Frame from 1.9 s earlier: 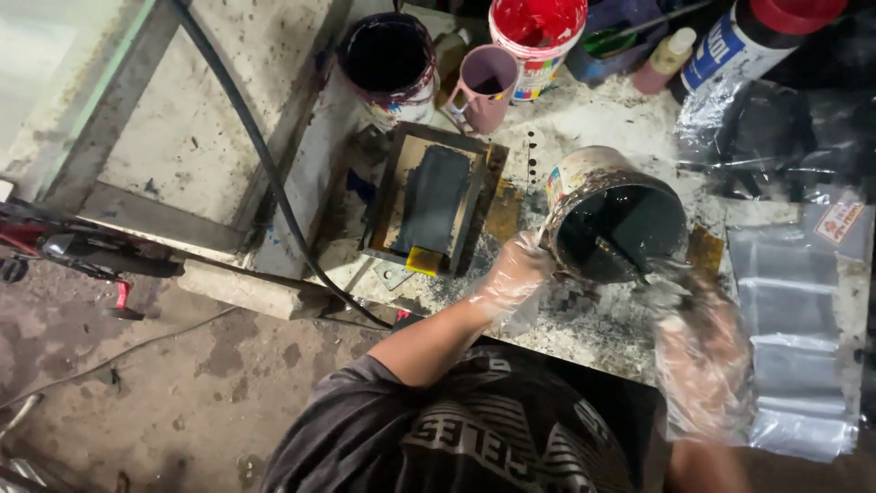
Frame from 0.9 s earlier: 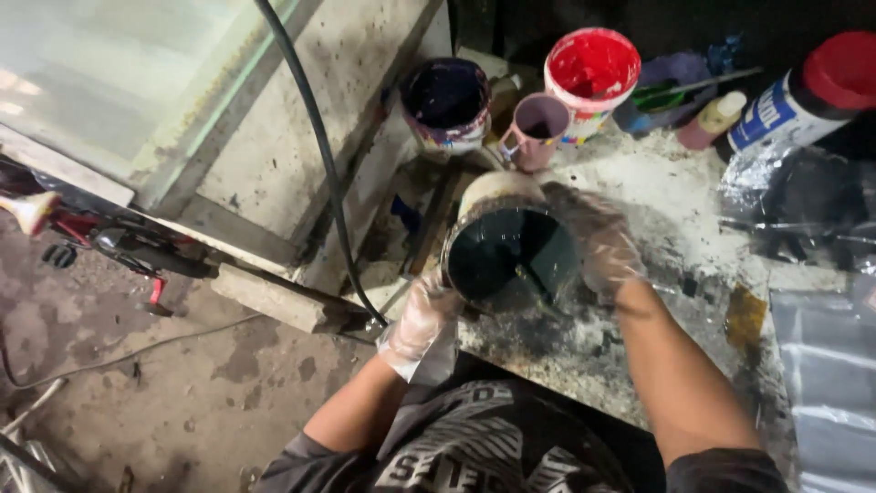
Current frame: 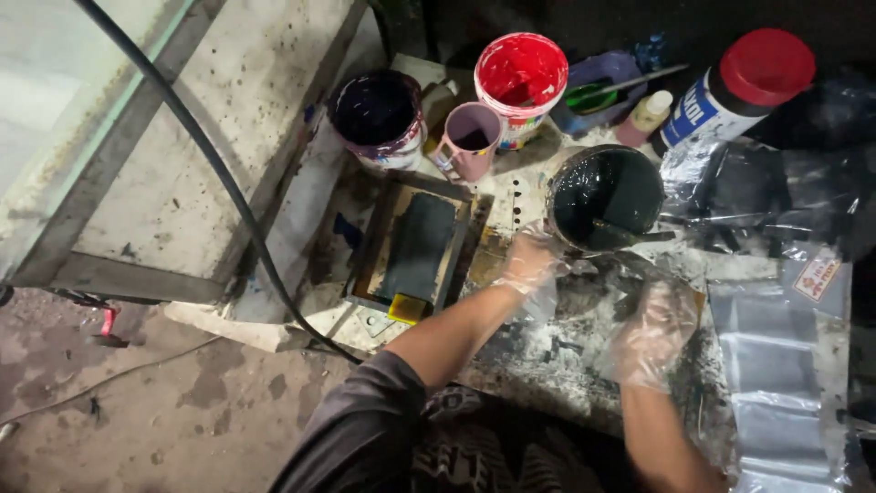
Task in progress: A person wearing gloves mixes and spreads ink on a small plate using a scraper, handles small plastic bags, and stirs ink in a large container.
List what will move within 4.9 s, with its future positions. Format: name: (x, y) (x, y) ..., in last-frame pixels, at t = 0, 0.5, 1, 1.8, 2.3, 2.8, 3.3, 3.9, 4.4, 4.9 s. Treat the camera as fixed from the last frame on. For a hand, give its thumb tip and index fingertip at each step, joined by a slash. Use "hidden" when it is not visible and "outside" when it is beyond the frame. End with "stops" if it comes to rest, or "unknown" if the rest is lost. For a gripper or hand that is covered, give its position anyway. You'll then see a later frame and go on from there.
white bucket of black ink: (604, 200) (608, 168) (608, 168) (612, 166) (622, 187) (630, 271) (626, 310) (626, 313) (620, 310) (618, 309)
pink plastic mug: (468, 141) (468, 141) (468, 141) (478, 137) (486, 145) (502, 207) (524, 242) stops
ink-covered stirring stick: (632, 234) (662, 171) (662, 171) (671, 159) (663, 211) (686, 295) (684, 335) (686, 339) (680, 334) (676, 333)
left hand: (573, 254)/(565, 248) (591, 206)/(596, 218) (430, 170)/(424, 151) (459, 152)/(454, 161) (483, 192)/(482, 184) (453, 248)/(496, 243) (484, 288)/(517, 294) (469, 278)/(544, 285) (474, 274)/(492, 262) (470, 275)/(476, 270)
right hand: (653, 284)/(650, 294) (676, 306)/(674, 297) (665, 300)/(670, 281) (613, 208)/(606, 209) (597, 241)/(604, 236) (634, 358)/(632, 339) (637, 440)/(653, 374) (634, 452)/(645, 384) (628, 436)/(627, 387) (610, 424)/(635, 384)

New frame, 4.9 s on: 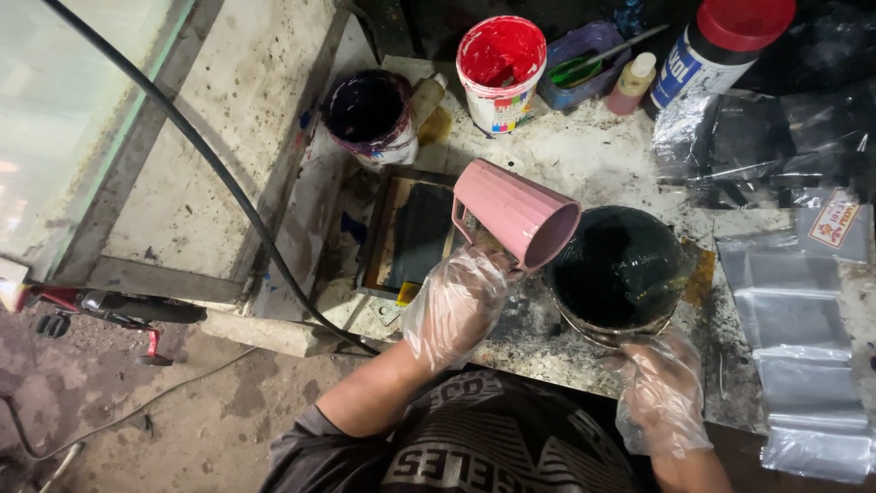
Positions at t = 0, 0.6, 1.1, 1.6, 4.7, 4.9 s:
white bucket of black ink: (615, 271) (616, 265) (679, 195) (652, 188) (582, 253) (582, 252)
pink plastic mug: (516, 214) (516, 212) (487, 137) (476, 134) (466, 136) (466, 136)
ink-covered stirring stick: (667, 283) (668, 275) (729, 213) (700, 202) (604, 306) (605, 306)
left hand: (468, 255)/(472, 249) (497, 248)/(529, 246) (471, 177)/(465, 176) (463, 161)/(456, 166) (541, 316)/(534, 324) (536, 313)/(537, 317)
right hand: (620, 387)/(639, 344) (658, 379)/(651, 331) (686, 268)/(665, 266) (656, 297)/(667, 259) (662, 355)/(624, 320) (675, 350)/(629, 325)

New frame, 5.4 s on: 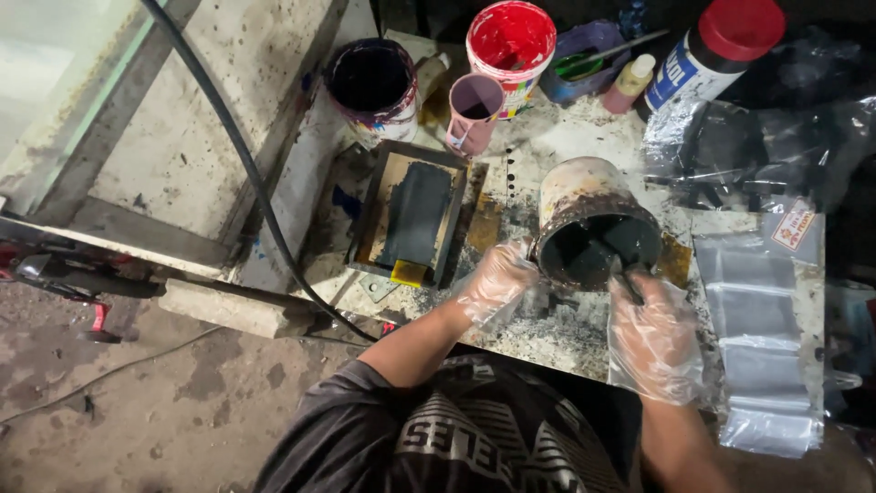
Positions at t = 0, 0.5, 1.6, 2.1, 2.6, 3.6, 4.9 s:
white bucket of black ink: (595, 225) (598, 225) (588, 230) (583, 227) (581, 229) (585, 229) (586, 242)
ink-covered stirring stick: (617, 270) (610, 273) (608, 285) (608, 297) (626, 276) (615, 269) (610, 273)
left hand: (553, 279)/(547, 274) (561, 285)/(555, 277) (540, 282)/(537, 275) (537, 286)/(533, 281) stops
right hand: (664, 283)/(638, 282) (590, 283)/(600, 286) (625, 288)/(619, 283) (637, 301)/(630, 285) (618, 301)/(618, 295) (613, 297)/(612, 283) (608, 289)/(607, 282)

